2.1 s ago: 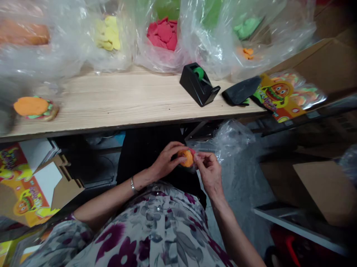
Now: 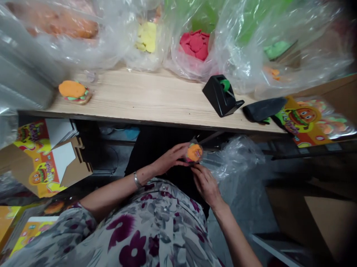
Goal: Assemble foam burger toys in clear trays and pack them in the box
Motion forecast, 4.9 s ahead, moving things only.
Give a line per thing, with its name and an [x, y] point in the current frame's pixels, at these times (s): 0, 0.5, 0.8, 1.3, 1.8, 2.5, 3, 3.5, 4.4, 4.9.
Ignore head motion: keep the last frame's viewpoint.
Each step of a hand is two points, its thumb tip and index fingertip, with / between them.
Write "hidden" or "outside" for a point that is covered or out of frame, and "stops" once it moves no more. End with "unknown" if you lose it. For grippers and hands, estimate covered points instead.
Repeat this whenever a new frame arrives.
foam burger in clear clamshell tray: [194, 153] [188, 165] [189, 182] [189, 186] [194, 179] [195, 188] [198, 192] [187, 186] [188, 189] [194, 178]
left hand: [188, 150]/[192, 144] [184, 159]/[186, 156] [190, 173]/[188, 172] [190, 179]/[188, 180] [190, 170]/[187, 171] [192, 179]/[189, 179] [195, 182]/[193, 182] [192, 176]/[189, 176] [191, 179]/[188, 182] [189, 168]/[186, 170]
right hand: [196, 175]/[188, 168] [198, 165]/[199, 158] [191, 173]/[192, 172] [193, 180]/[192, 182] [201, 173]/[200, 171] [202, 180]/[202, 181] [207, 187]/[208, 185] [192, 180]/[191, 177] [192, 183]/[191, 184] [202, 171]/[201, 170]

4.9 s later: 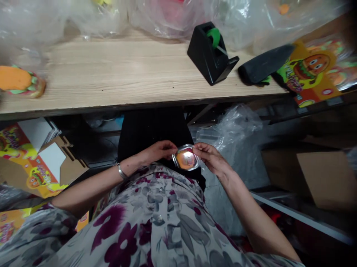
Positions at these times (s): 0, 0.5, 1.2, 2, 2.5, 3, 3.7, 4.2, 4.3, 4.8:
foam burger in clear clamshell tray: [186, 158] [184, 141] [189, 132] [183, 140] [185, 141] [187, 139] [184, 144] [173, 147] [174, 145] [179, 141]
left hand: [179, 150]/[177, 151] [181, 130]/[187, 131] [176, 117]/[193, 132] [173, 139]/[178, 137] [171, 141]/[182, 138] [184, 148]/[187, 150] [177, 144]/[186, 140] [172, 143]/[170, 133] [170, 142]/[169, 127] [175, 144]/[177, 127]

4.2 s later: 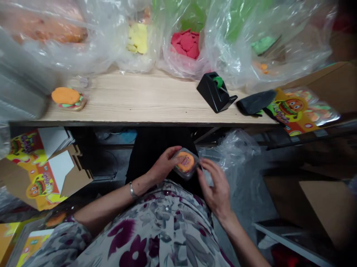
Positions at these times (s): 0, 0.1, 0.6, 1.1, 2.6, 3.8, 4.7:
foam burger in clear clamshell tray: [185, 162] [187, 160] [192, 156] [194, 155] [193, 146] [191, 130] [185, 121]
left hand: [185, 158]/[182, 149] [185, 156]/[182, 144] [190, 158]/[191, 143] [198, 167]/[199, 153] [194, 134]/[200, 141] [194, 129]/[191, 120] [183, 110]/[188, 112]
right hand: [198, 172]/[196, 163] [206, 164]/[204, 157] [205, 157]/[205, 157] [202, 158]/[204, 156] [210, 154]/[206, 145] [240, 112]/[240, 105] [240, 92]/[240, 95]

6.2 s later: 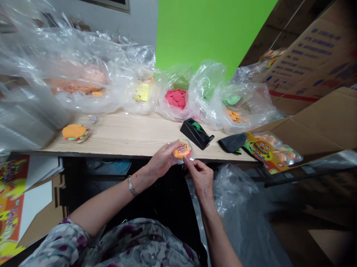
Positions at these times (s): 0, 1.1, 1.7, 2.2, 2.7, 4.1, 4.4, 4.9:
foam burger in clear clamshell tray: [182, 151] [203, 162] [299, 125] hidden hidden hidden hidden hidden
foam burger in clear clamshell tray: [75, 133] [75, 133] [75, 133] [75, 133] [75, 133] [91, 150] [125, 164] [142, 160]
left hand: [180, 141]/[188, 146] [208, 153]/[204, 147] unknown
right hand: [186, 158]/[187, 168] [212, 172]/[213, 147] [292, 126]/[305, 121] unknown

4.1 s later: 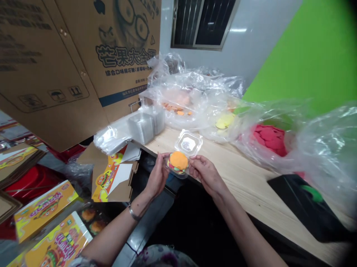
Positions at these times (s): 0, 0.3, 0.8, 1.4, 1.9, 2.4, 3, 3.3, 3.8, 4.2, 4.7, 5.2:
foam burger in clear clamshell tray: [178, 163] [202, 192] [224, 202] [235, 220] outside outside outside outside outside outside outside outside
left hand: [161, 154]/[173, 154] [190, 173]/[203, 175] [209, 181]/[227, 190] [240, 224]/[241, 204] outside outside outside outside outside outside outside outside
right hand: [189, 160]/[191, 159] [224, 181]/[225, 174] [235, 215]/[237, 193] [245, 246]/[243, 225] outside outside outside outside outside outside outside outside

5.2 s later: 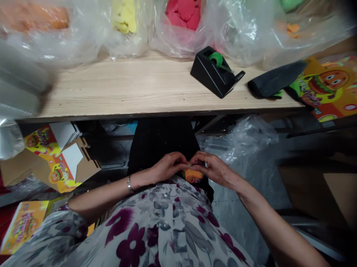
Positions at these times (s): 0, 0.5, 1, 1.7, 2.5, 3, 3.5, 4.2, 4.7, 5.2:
foam burger in clear clamshell tray: [194, 174] [193, 180] [194, 181] [188, 155] [196, 151] [195, 153] [195, 156] [184, 160] [187, 157] [181, 159]
left hand: [189, 166]/[186, 166] [189, 173]/[187, 171] [189, 172]/[186, 172] [196, 176]/[192, 144] [199, 152]/[199, 147] [204, 158]/[207, 147] [202, 160]/[205, 153] [192, 162]/[195, 158] [193, 157]/[196, 152] [189, 162]/[190, 160]
right hand: [191, 166]/[190, 167] [193, 171]/[192, 173] [193, 172]/[191, 174] [194, 151]/[197, 152] [207, 156]/[198, 145] [209, 161]/[200, 153] [209, 164]/[201, 157] [196, 165]/[190, 160] [199, 160]/[195, 155] [194, 165]/[192, 166]

